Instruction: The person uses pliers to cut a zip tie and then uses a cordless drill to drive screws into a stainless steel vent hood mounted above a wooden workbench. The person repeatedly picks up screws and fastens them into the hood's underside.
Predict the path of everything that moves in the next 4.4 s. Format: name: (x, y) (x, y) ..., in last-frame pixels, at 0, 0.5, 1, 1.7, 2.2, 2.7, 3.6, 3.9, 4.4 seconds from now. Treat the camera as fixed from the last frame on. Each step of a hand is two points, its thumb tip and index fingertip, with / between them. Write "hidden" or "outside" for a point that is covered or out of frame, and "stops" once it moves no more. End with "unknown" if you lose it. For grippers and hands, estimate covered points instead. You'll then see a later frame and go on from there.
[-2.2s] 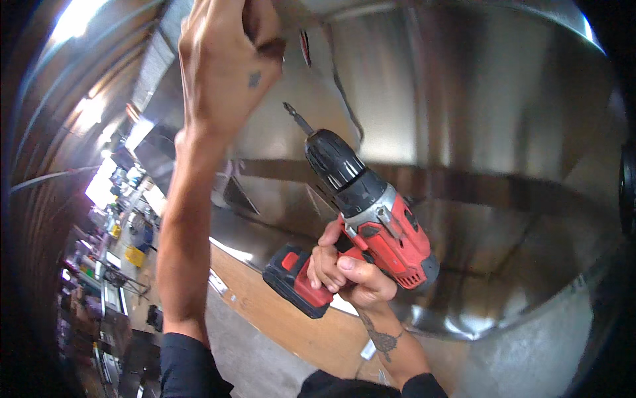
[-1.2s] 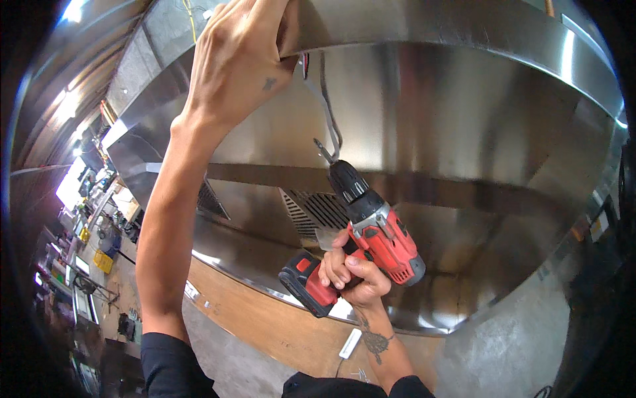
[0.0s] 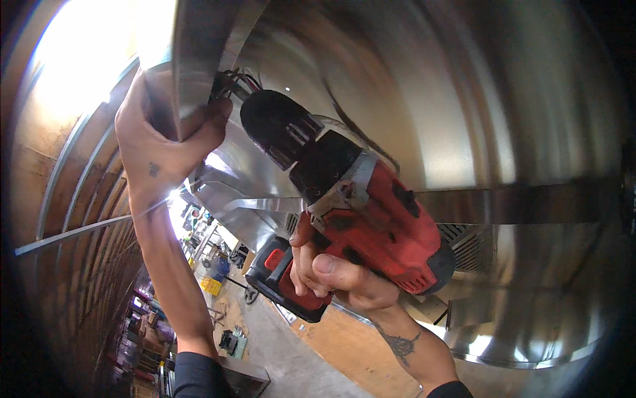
red and black cordless drill: (348, 204) hidden hidden (331, 193) (335, 188) (340, 186) (377, 287) (402, 367) outside

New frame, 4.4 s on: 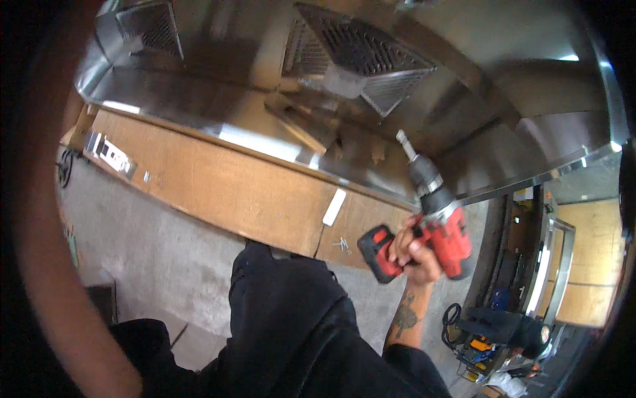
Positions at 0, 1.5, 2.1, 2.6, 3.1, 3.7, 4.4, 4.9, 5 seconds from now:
red and black cordless drill: (437, 224) (359, 267) (337, 251) (333, 257) (322, 255) (315, 255) (314, 255) (306, 249) (305, 247)
small silver screw: hidden hidden hidden (283, 204) (291, 209) (282, 207) (279, 209) (271, 201) (270, 198)
small metal clip: hidden hidden hidden hidden hidden hidden (257, 201) (273, 196) (273, 194)
left hand: outside (221, 258)/(219, 251) (229, 249)/(226, 245) (288, 211)/(285, 206) (285, 209)/(290, 206) (279, 208)/(284, 204) (258, 207)/(261, 199) (270, 203)/(270, 200) (270, 202)/(271, 198)
right hand: (414, 244)/(406, 218) (341, 279)/(341, 264) (323, 264)/(327, 261) (321, 271)/(326, 271) (308, 270)/(313, 267) (300, 272)/(304, 265) (302, 271)/(301, 259) (292, 268)/(297, 260) (290, 266)/(296, 258)

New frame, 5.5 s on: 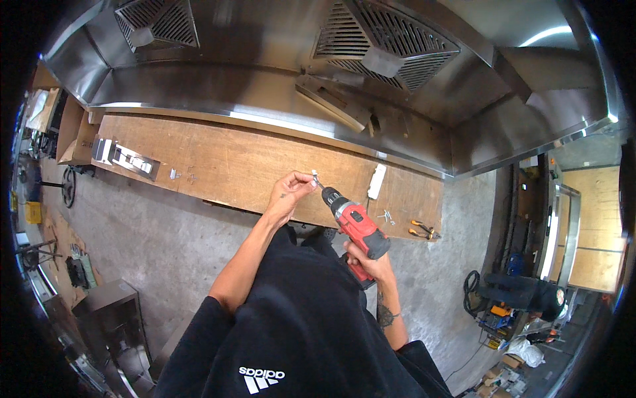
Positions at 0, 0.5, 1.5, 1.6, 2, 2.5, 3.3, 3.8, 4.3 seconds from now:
red and black cordless drill: (356, 225) (350, 226) (346, 222) (346, 222) (348, 222) (362, 185) (454, 21) outside outside
small silver screw: (316, 180) (309, 177) (303, 173) (303, 173) (305, 176) (311, 115) outside hidden hidden
small metal clip: (314, 175) (308, 172) (302, 169) (301, 169) (306, 173) (311, 111) outside hidden hidden
left hand: (313, 184)/(312, 179) (307, 181)/(305, 176) (303, 180)/(299, 165) (303, 180)/(300, 165) (304, 183)/(302, 167) (305, 117)/(309, 105) outside unknown
right hand: (344, 244)/(346, 238) (337, 245)/(340, 240) (333, 243)/(334, 233) (333, 243)/(334, 233) (336, 241)/(338, 238) (345, 202)/(340, 185) (442, 31)/(417, 3) outside outside

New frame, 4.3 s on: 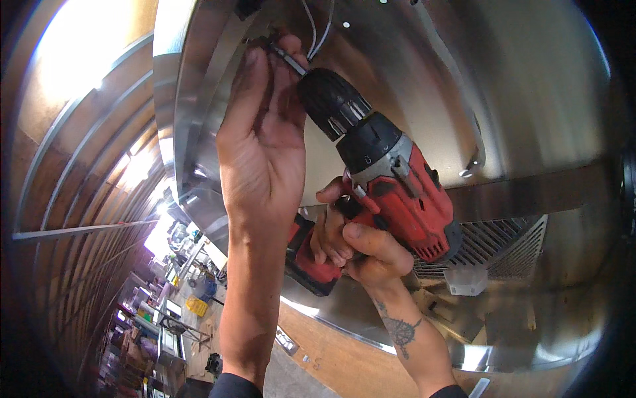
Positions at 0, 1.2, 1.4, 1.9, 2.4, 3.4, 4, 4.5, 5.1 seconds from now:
red and black cordless drill: (386, 187) (327, 165) (326, 164) (322, 164) (322, 163) (328, 166) (327, 167) (329, 166) (324, 167)
small silver screw: (268, 45) (224, 28) (227, 25) (226, 24) (220, 26) (210, 31) (214, 33) (214, 28) (211, 26)
small metal clip: (264, 42) (222, 22) (223, 20) (224, 18) (214, 25) (200, 31) stops
left hand: (247, 64)/(263, 41) (201, 68)/(214, 21) (200, 67)/(219, 21) (204, 67)/(221, 22) (222, 81)/(238, 40) (210, 47)/(184, 38) (216, 48)/(187, 31) (208, 42)/(191, 32) (208, 42)/(190, 28)
right hand: (355, 234)/(320, 188) (290, 211)/(269, 186) (301, 215)/(269, 186) (293, 212)/(264, 180) (289, 211)/(264, 180) (294, 220)/(264, 197) (295, 224)/(271, 228) (296, 217)/(289, 234) (305, 203)/(285, 226)

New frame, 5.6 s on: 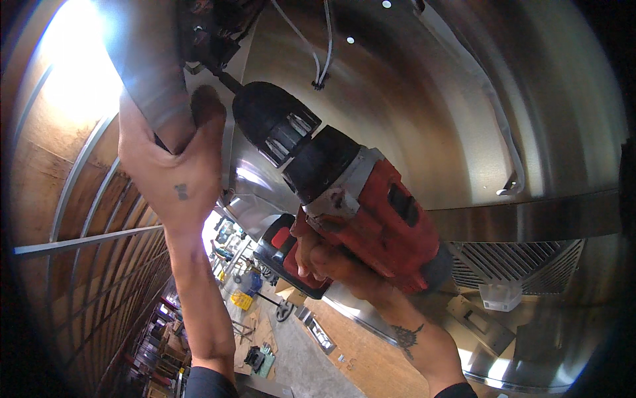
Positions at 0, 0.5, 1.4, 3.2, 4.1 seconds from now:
red and black cordless drill: (348, 199) (348, 197) (349, 201) outside outside
left hand: (209, 98)/(175, 77) (213, 117)/(192, 90) (211, 118)/(188, 88) (305, 320)/(277, 267) (381, 366)/(385, 364)
right hand: (312, 255)/(298, 233) (293, 248)/(289, 236) (316, 248)/(310, 225) outside outside

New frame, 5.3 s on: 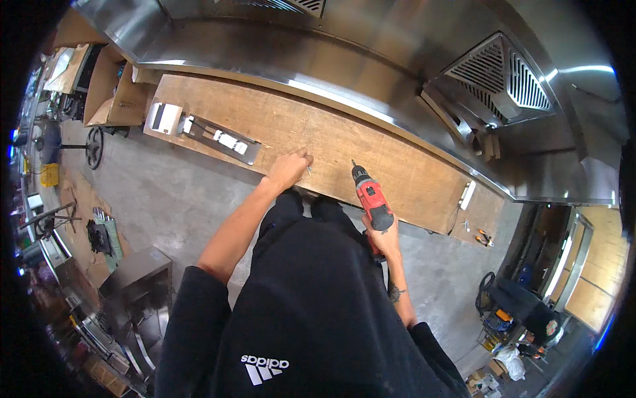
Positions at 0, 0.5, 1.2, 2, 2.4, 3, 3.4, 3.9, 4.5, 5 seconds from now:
red and black cordless drill: (372, 200) (377, 198) (377, 194) stops
small silver screw: hidden hidden (313, 146) (340, 149) (338, 150) (341, 159) (343, 159) (336, 159) (336, 157) (336, 153)
small metal clip: hidden hidden hidden hidden hidden hidden (306, 163) (317, 156) (332, 150) (333, 149)
left hand: (301, 167)/(306, 161) (308, 165)/(312, 160) (314, 157)/(315, 150) (333, 152)/(337, 147) (333, 150)/(337, 146) (339, 155)/(344, 152) (308, 170)/(306, 164) (320, 162)/(316, 160) (334, 159)/(329, 155) (335, 160)/(330, 156)
right hand: (364, 217)/(370, 217) (370, 216)/(374, 208) (370, 213)/(375, 204) (371, 220)/(376, 209) (372, 219)/(377, 214) (377, 218)/(381, 212) stops

